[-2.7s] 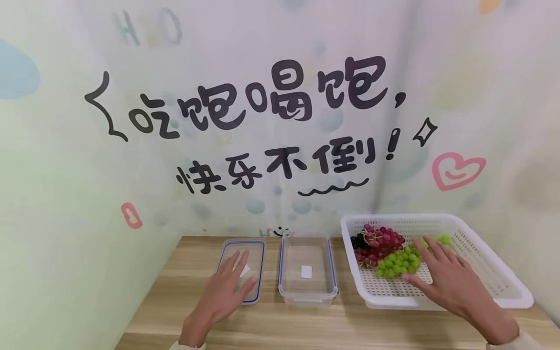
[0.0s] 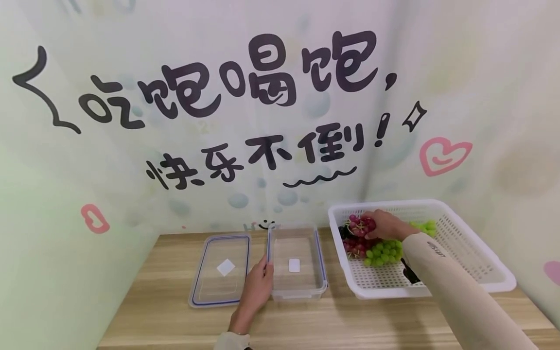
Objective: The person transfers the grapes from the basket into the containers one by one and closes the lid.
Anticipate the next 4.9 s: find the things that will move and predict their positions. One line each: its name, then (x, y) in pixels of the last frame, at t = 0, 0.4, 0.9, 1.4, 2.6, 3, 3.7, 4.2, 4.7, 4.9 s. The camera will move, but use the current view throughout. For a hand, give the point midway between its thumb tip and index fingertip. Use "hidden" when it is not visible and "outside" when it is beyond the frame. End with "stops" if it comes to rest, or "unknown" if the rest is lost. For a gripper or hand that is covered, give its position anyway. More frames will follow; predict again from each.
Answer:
bunch of red grapes: (361, 226) (361, 224) (362, 222) (371, 217) (342, 211) (320, 218) (298, 232) (288, 243) (285, 252) (285, 253)
right hand: (360, 229) (364, 227) (363, 222) (368, 214) (339, 206) (317, 212) (296, 226) (285, 238) (281, 245) (282, 246)

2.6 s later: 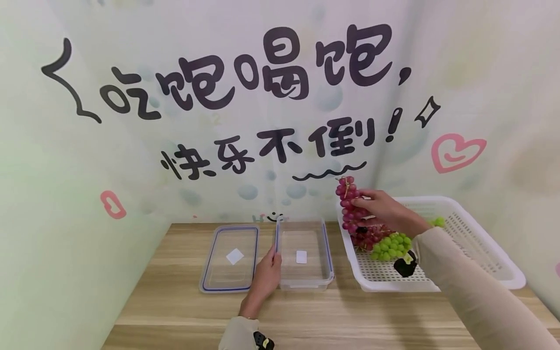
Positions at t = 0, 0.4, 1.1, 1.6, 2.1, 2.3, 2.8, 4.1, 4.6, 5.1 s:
bunch of red grapes: (351, 205) (329, 212) (306, 225) (297, 236) (293, 244) (293, 245) (291, 248) (298, 249) stops
right hand: (348, 200) (326, 207) (304, 220) (294, 231) (289, 238) (290, 239) (289, 240) (307, 222) (326, 206) (351, 204)

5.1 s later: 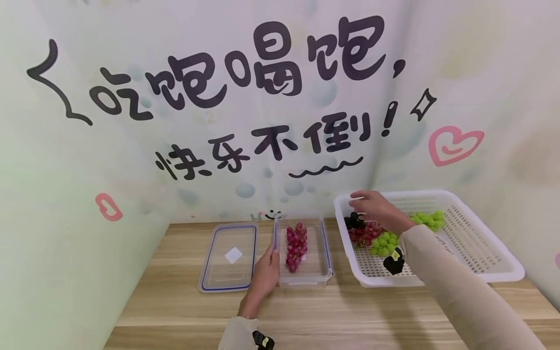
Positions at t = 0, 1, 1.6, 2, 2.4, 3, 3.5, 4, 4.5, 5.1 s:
bunch of green grapes: (385, 244) (385, 244) (385, 244) (385, 244) (385, 244) (391, 243) (385, 239) (384, 235) (381, 225) (378, 218)
right hand: (348, 201) (396, 206) (403, 222) (397, 223) (392, 224) (387, 231) (388, 228) (392, 225) (386, 214) (385, 206)

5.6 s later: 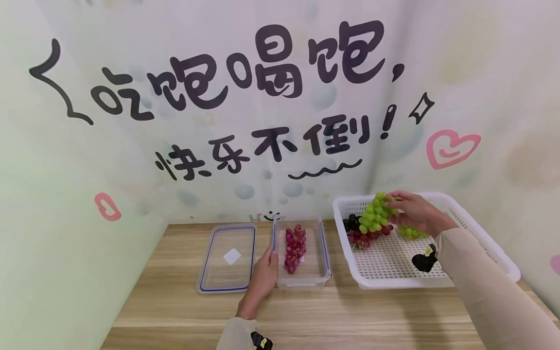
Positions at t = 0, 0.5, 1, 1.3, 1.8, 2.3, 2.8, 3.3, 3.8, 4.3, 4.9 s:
bunch of green grapes: (376, 213) (367, 208) (355, 205) (352, 204) (344, 205) (332, 208) (321, 212) (312, 224) (305, 236) (307, 243) (308, 244)
right hand: (381, 201) (373, 195) (360, 193) (357, 192) (348, 192) (337, 195) (324, 199) (314, 211) (307, 221) (306, 228) (304, 227)

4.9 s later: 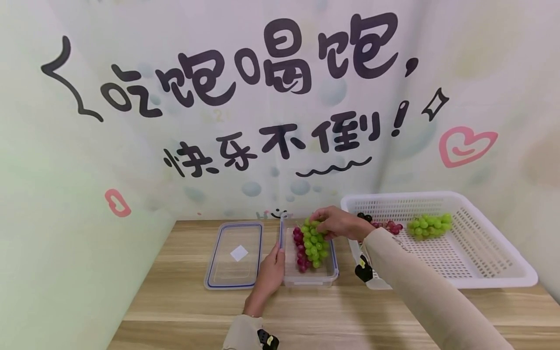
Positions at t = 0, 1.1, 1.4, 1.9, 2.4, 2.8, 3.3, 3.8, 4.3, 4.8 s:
right hand: (312, 225) (326, 205) (335, 199) (358, 198) (384, 197) (403, 196) (428, 200) unknown

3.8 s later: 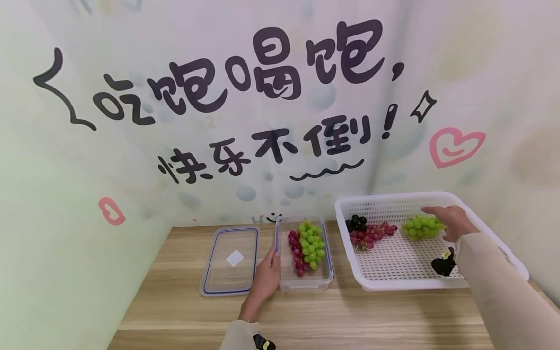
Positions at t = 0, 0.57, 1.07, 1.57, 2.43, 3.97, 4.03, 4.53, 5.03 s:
bunch of green grapes: (423, 227) (423, 227) (423, 227) (411, 227) (411, 228) (411, 219) (411, 218) (404, 213) (396, 207)

